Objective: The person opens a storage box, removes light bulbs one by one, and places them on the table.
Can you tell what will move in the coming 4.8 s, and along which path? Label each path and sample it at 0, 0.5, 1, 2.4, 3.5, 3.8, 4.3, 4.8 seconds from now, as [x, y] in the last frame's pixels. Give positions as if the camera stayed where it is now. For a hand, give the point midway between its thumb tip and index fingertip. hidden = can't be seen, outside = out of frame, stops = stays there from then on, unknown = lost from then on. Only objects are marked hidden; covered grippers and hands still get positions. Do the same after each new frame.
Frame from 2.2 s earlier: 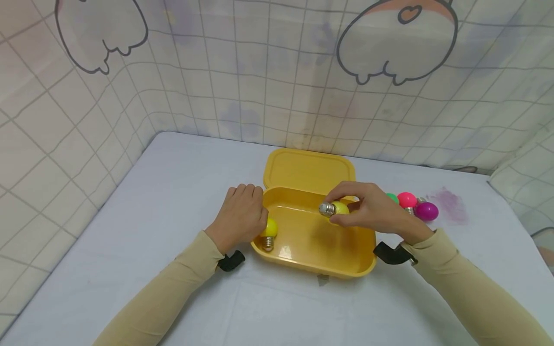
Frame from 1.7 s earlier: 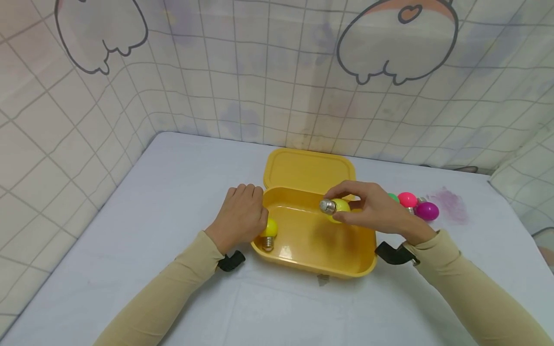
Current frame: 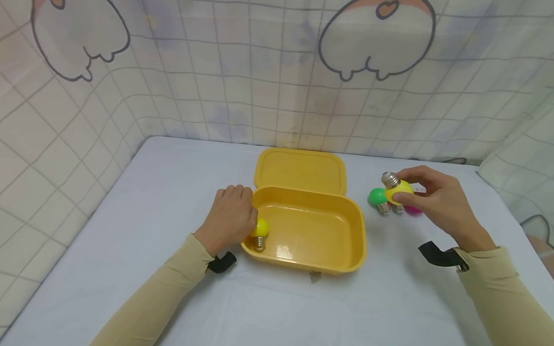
yellow light bulb: [397, 188] [418, 189] [429, 193] [441, 202] [436, 208] stops
right hand: [388, 186] [410, 185] [421, 188] [431, 198] [426, 204] [425, 204] [429, 200] [442, 193]

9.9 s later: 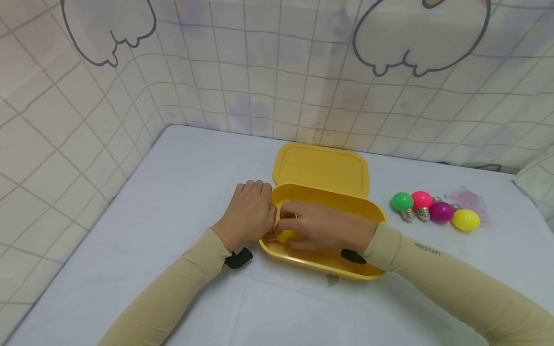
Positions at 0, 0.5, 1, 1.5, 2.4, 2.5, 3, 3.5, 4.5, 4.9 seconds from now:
yellow light bulb: [282, 235] [287, 232] [295, 236] [297, 240] [311, 236] [314, 234] [329, 230] [345, 226] [381, 216] [396, 211]
right hand: [282, 238] [283, 235] [290, 237] [292, 242] [306, 239] [309, 238] [323, 234] [339, 231] [375, 222] [387, 217]

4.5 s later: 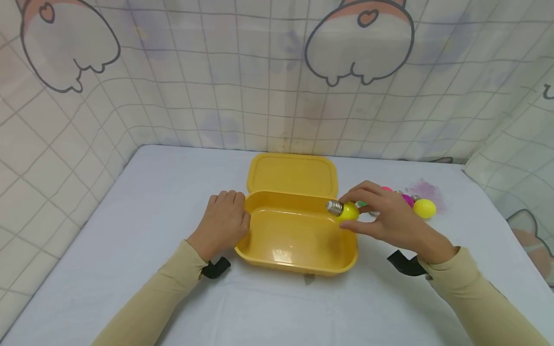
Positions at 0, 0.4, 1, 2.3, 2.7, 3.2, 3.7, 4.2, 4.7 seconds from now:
yellow light bulb: [345, 211] [358, 206] [369, 199] [376, 210] [378, 212] [377, 215] stops
right hand: [340, 217] [351, 212] [363, 202] [367, 212] stops

